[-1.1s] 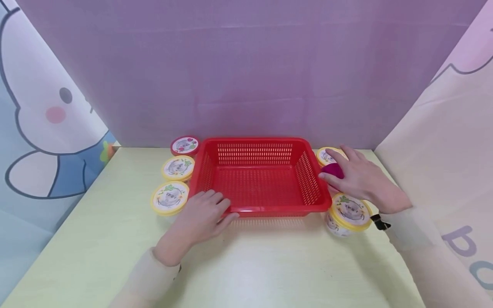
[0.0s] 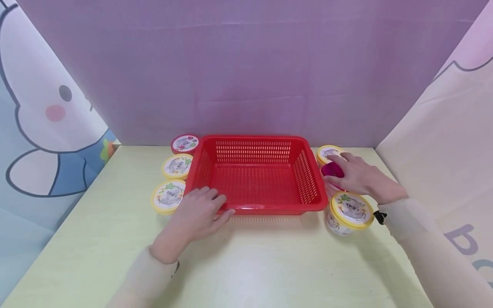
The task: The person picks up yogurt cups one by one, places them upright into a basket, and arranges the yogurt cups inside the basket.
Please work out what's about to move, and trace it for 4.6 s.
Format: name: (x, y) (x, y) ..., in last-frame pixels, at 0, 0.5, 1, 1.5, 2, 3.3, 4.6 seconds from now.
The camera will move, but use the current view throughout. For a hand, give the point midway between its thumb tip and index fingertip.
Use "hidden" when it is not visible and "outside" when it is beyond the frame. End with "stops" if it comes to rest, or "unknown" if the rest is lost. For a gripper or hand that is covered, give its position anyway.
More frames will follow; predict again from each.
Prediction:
yogurt cup with magenta lid: (336, 176) (335, 176) (335, 176) (336, 176) (338, 173) (338, 160) (313, 150)
right hand: (325, 169) (325, 172) (325, 174) (325, 175) (330, 170) (330, 151) (305, 137)

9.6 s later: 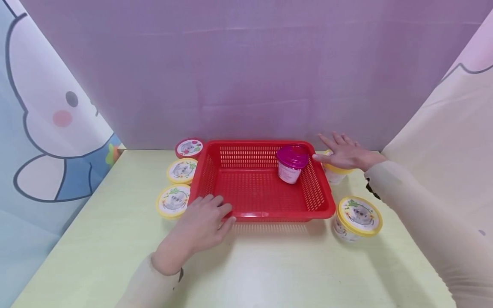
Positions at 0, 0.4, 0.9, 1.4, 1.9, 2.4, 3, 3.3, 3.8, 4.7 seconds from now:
yogurt cup with yellow lid: (337, 172) (337, 172) (337, 172) (337, 169) (339, 171) (340, 172) (340, 168) (339, 165) (339, 162) (317, 166)
right hand: (316, 146) (327, 148) (322, 156) (322, 163) (323, 167) (324, 166) (325, 162) (326, 158) (326, 153) (305, 157)

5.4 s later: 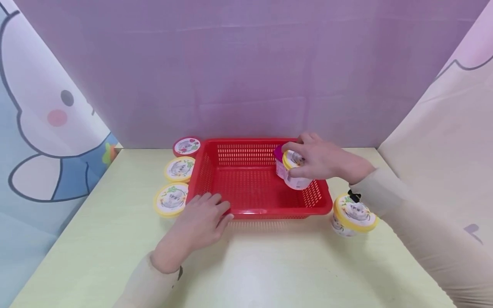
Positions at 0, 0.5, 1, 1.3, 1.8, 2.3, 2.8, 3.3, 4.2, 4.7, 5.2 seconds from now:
yogurt cup with yellow lid: (298, 169) (284, 178) (274, 186) (268, 189) (262, 191) stops
right hand: (285, 163) (272, 176) (261, 186) (255, 189) (250, 196) (246, 197) (241, 191) (251, 182) (291, 174) unknown

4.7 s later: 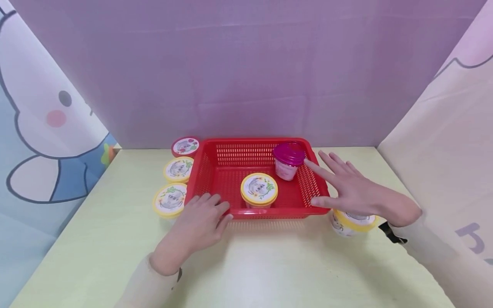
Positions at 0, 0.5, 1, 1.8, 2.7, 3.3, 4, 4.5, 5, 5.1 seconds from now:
yogurt cup with yellow lid: (352, 221) (352, 221) (352, 221) (350, 215) (349, 214) (349, 208) (354, 198) (353, 192) (349, 184) (347, 183)

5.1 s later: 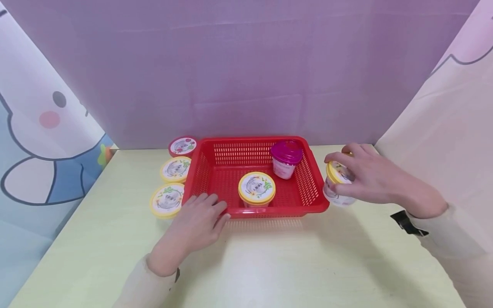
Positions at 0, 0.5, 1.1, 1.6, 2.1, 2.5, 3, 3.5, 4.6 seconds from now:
yogurt cup with yellow lid: (340, 182) (328, 177) (311, 174) (302, 179) (295, 184) (291, 185) (289, 186) stops
right hand: (326, 177) (313, 172) (299, 168) (289, 174) (282, 181) (276, 181) (274, 181) (274, 183) (274, 191)

